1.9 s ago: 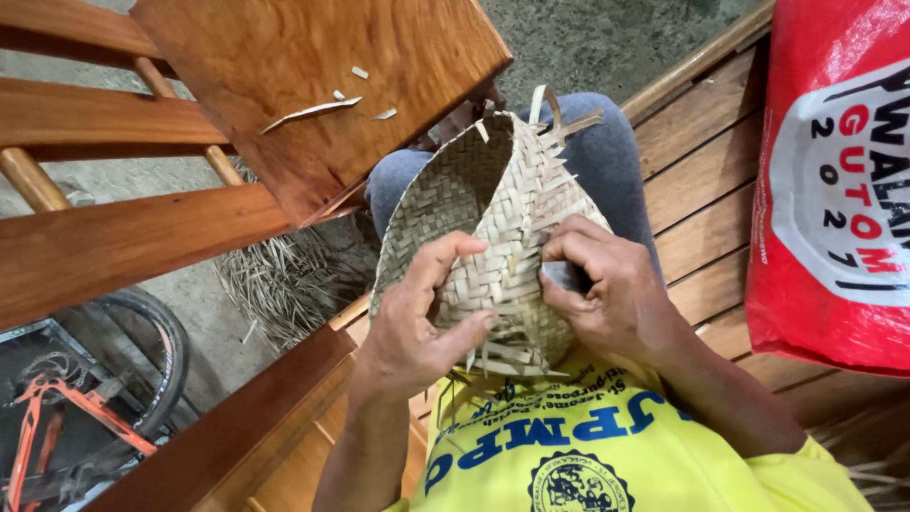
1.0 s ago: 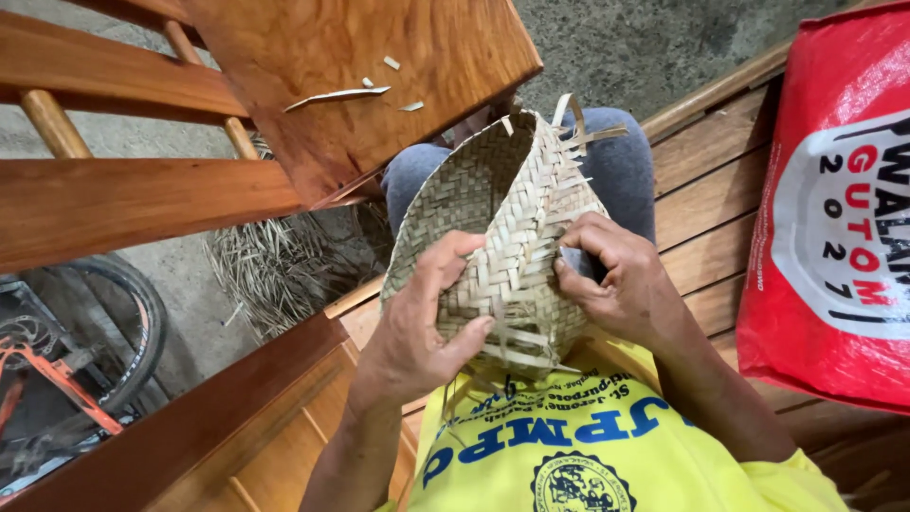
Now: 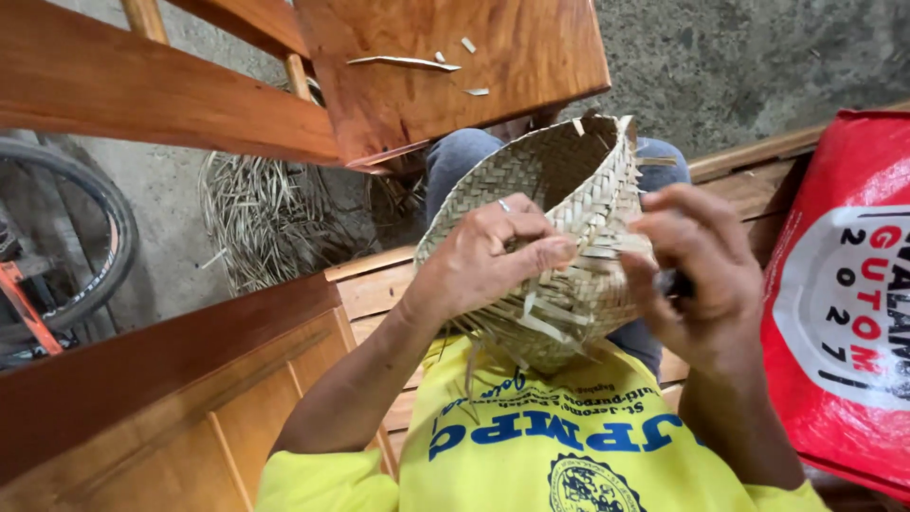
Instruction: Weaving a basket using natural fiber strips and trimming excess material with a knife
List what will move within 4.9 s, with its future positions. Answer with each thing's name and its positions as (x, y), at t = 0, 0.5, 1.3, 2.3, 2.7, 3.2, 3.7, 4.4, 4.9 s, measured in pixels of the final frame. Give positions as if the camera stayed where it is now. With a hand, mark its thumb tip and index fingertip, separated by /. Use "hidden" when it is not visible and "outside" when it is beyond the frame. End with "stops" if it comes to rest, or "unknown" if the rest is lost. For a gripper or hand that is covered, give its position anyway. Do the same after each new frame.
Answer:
woven palm fiber basket: (547, 239) (536, 237) (592, 220) (593, 222) (593, 226) (599, 226) (596, 226) (593, 229) (602, 227)
black-handled knife: (674, 284) (629, 269) (633, 278) (729, 279) (717, 288) (710, 288) (693, 284) stops
left hand: (571, 249)/(570, 255) (578, 276)/(555, 252) (565, 263)/(554, 264) (539, 273)/(534, 277) (538, 274)/(533, 279) (550, 277)/(547, 278) (533, 277)/(528, 278) (523, 274)/(514, 275) (538, 269)/(529, 273)
right hand: (633, 253)/(636, 230) (583, 258)/(585, 244) (587, 265)/(587, 258) (590, 273)/(593, 274) (593, 278)/(600, 272) (585, 280)/(595, 276) (589, 270)/(591, 272) stops

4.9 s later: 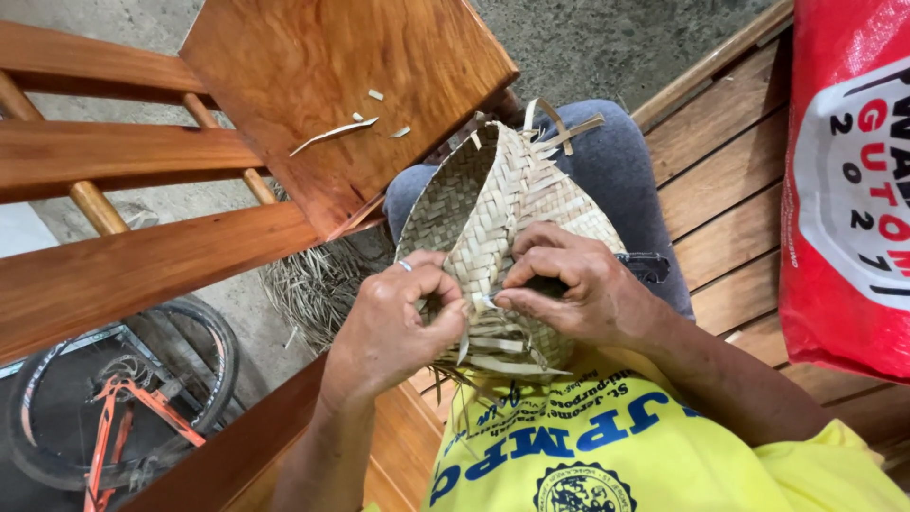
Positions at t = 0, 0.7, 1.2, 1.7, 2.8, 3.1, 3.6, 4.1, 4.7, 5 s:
woven palm fiber basket: (503, 246) (515, 245) (514, 247) (514, 248) (501, 251) (494, 252) (489, 253) (488, 250) (478, 253) (478, 255)
black-handled knife: (610, 272) (637, 284) (634, 284) (630, 284) (556, 316) (560, 314) (557, 320) (569, 303) (591, 284) (593, 273)
left hand: (461, 307)/(453, 313) (478, 297)/(464, 305) (461, 314)/(448, 310) (454, 295)/(445, 302) (497, 298)/(476, 214) (488, 298)/(479, 215) (493, 281)/(489, 209) (476, 275)/(472, 208) (473, 291)/(470, 227) (457, 340)/(454, 322)
right hand: (503, 292)/(504, 291) (522, 302)/(519, 298) (527, 299)/(524, 293) (522, 298)/(522, 294) (509, 300)/(511, 285) (514, 301)/(516, 287) (512, 301)/(519, 298) (535, 282)/(549, 287) (551, 267)/(562, 273) (557, 263)/(564, 270)

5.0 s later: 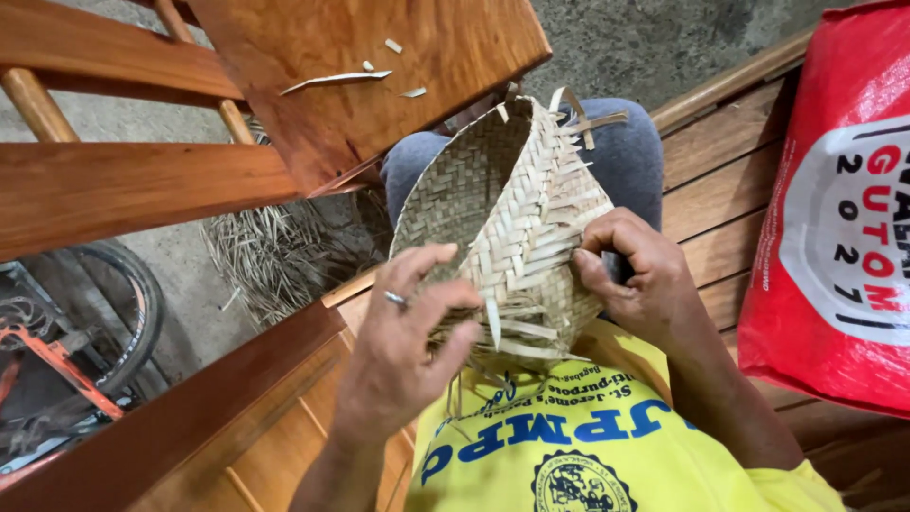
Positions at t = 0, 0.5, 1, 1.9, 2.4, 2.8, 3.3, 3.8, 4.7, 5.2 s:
woven palm fiber basket: (505, 230) (503, 237) (505, 241) (511, 232) (525, 232) stops
black-handled knife: (617, 266) (604, 326) (609, 275) (579, 289) (642, 266) (667, 273) (650, 275) (645, 259) (622, 268) (626, 269)
left hand: (476, 317)/(475, 298) (496, 311)/(493, 293) (493, 311)/(495, 291) (481, 289)/(476, 283) (469, 291)/(463, 288) (467, 298)/(464, 300) (466, 298)/(461, 296) (465, 297)/(460, 294) (466, 289)/(457, 293) (469, 289)/(459, 293)
right hand: (581, 251)/(586, 259) (577, 328)/(541, 274) (530, 350)/(478, 290) (538, 322)/(495, 279) (526, 293)/(529, 284) (526, 287)/(539, 286) (509, 288)/(527, 279) (510, 286)/(527, 279) (509, 280)/(517, 280) (514, 280)/(519, 279)

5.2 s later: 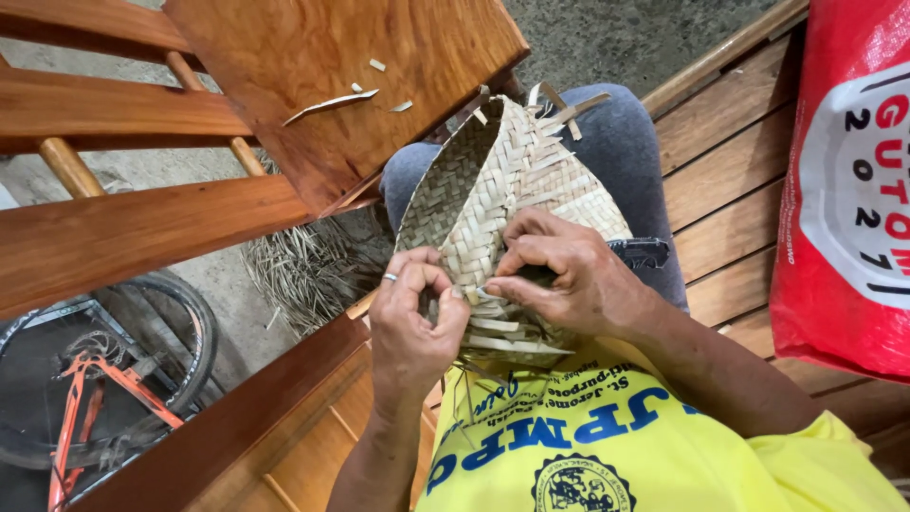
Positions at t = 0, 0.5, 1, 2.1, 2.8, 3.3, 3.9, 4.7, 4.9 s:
black-handled knife: (601, 259) (627, 265) (642, 277) (635, 281) (632, 278) stops
left hand: (453, 292)/(444, 297) (465, 295)/(462, 297) (477, 290)/(465, 291) (481, 305)/(469, 294) (473, 308)/(459, 296) (476, 301)/(474, 294) (472, 304)/(466, 300) (462, 301)/(476, 296) (476, 307)/(480, 293)
right hand: (492, 281)/(497, 279) (507, 283)/(509, 279) (530, 285)/(530, 281) (526, 294)/(538, 283) stops

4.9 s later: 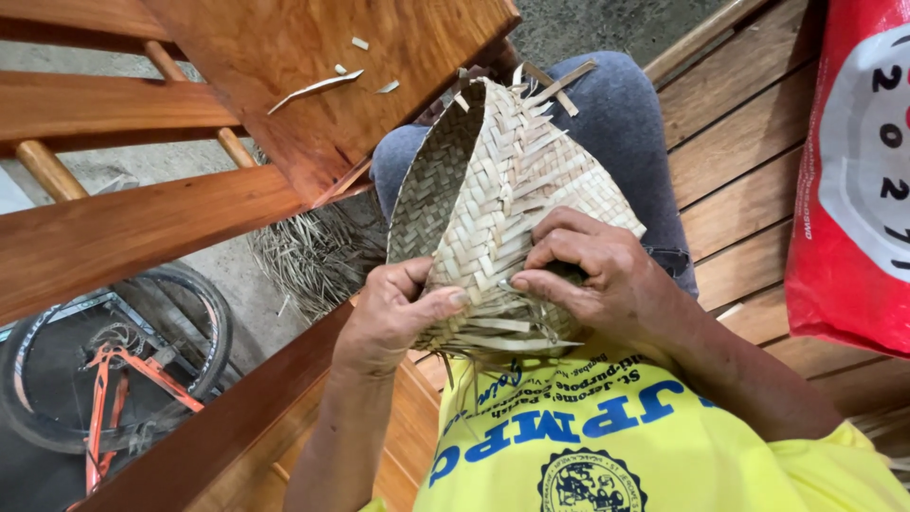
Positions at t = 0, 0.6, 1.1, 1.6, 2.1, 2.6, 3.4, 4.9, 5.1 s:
left hand: (465, 301)/(471, 285) (463, 302)/(434, 274) (450, 302)/(448, 296) (459, 305)/(447, 300) (452, 303)/(447, 295) (444, 293)/(440, 290) (452, 288)/(442, 292) (453, 295)/(453, 301) (466, 288)/(465, 292)

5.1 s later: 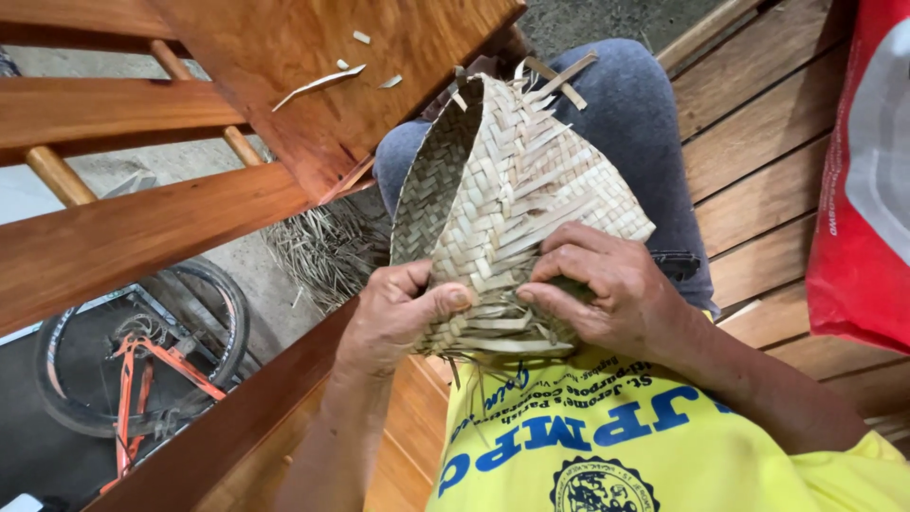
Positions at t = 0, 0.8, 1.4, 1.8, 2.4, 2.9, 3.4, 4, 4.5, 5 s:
woven palm fiber basket: (509, 218) (508, 215) (495, 221) (477, 226) (469, 222) (462, 226) (468, 222) stops
black-handled knife: (630, 270) (628, 266) (645, 288) (613, 288) (565, 274) (571, 281) (571, 283) (554, 309) (548, 312) (556, 314)
left hand: (468, 295)/(468, 297) (472, 301)/(464, 307) (444, 280)/(446, 320) (445, 287)/(430, 326) (447, 276)/(437, 316) (439, 278)/(426, 261) (456, 320)/(459, 299) (460, 323)/(448, 309) (458, 312)/(438, 288) (461, 300)/(455, 301)
right hand: (519, 293)/(534, 281) (522, 274)/(530, 273) (519, 296)/(525, 290) (486, 305)/(501, 294) (473, 315)/(485, 304) (488, 324)/(491, 315) (482, 302)/(497, 277) (475, 337)/(492, 285) (479, 363)/(473, 310) (498, 363)/(477, 321)

